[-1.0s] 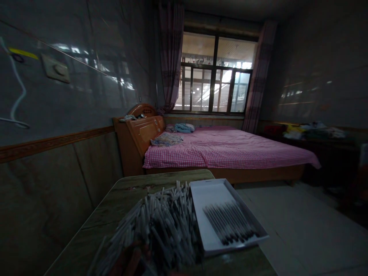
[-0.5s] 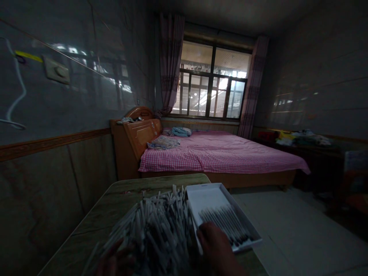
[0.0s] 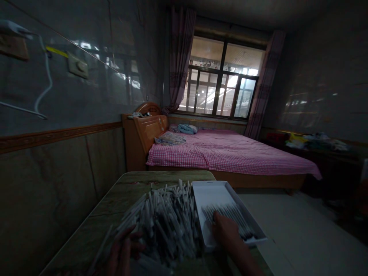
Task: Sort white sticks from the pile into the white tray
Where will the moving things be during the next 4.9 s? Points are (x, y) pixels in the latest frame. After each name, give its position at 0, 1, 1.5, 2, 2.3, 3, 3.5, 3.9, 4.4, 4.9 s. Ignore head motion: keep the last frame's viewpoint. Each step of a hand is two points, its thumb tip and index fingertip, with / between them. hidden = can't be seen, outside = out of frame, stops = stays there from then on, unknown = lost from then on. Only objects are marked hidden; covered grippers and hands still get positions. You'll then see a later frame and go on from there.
white stick with dark tip: (208, 219) (209, 226) stops
white stick with dark tip: hidden hidden (117, 235) (114, 238) (123, 238) (133, 240) hidden hidden hidden hidden
left hand: (130, 238)/(132, 230) (146, 240)/(148, 238) (125, 238)/(129, 238) (126, 235)/(128, 240) (131, 233)/(132, 237) (142, 238)/(141, 238) (142, 239)/(139, 238) unknown
right hand: (217, 225)/(214, 221) (184, 223)/(182, 227) (166, 243)/(161, 242) (166, 246)/(159, 249) (169, 239)/(164, 240) (162, 245)/(158, 244) (169, 240)/(163, 240) (151, 228)/(151, 209) outside outside

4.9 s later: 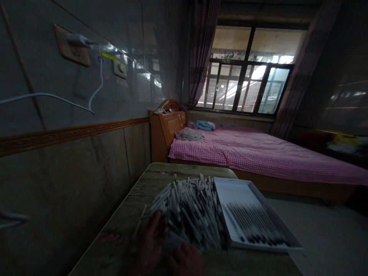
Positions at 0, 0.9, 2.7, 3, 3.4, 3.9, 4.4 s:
white stick with dark tip: hidden (163, 222) (176, 229) (180, 231) (180, 232) (179, 234) (181, 237)
left hand: (161, 215)/(161, 214) (176, 222)/(171, 223) unknown
right hand: (164, 262)/(167, 262) (202, 259)/(193, 249) (202, 242)/(201, 240) (200, 242)/(200, 240) (201, 244)/(199, 242) (201, 244)/(198, 247) (201, 246)/(198, 250)

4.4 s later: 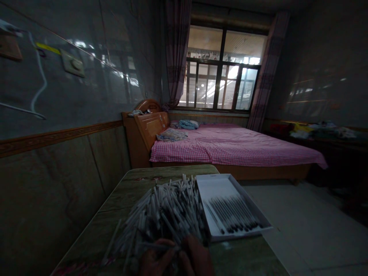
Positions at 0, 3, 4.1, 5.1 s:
white stick with dark tip: (159, 247) (167, 241) (170, 238) (210, 211)
left hand: (175, 246)/(173, 248) (150, 230)/(147, 230) (153, 228)/(148, 221) (153, 231)/(147, 225)

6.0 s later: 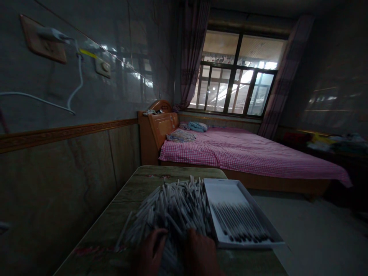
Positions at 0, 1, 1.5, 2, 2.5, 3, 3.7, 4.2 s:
white stick: hidden (150, 229) (146, 227) (143, 228) (143, 228) (160, 230) (155, 227) (158, 231)
left hand: (163, 236)/(167, 233) (162, 227)/(158, 230) (155, 222)/(152, 226) (149, 224)/(150, 227) (151, 222)/(150, 227) (169, 230)/(166, 232) (163, 229)/(159, 225) (168, 234)/(162, 228)
right hand: (194, 242)/(188, 240) (188, 251)/(182, 250) (187, 251)/(183, 250) (187, 254)/(182, 254) (189, 251)/(185, 254) (184, 249)/(178, 250) (190, 251)/(186, 254) (186, 251)/(181, 251)

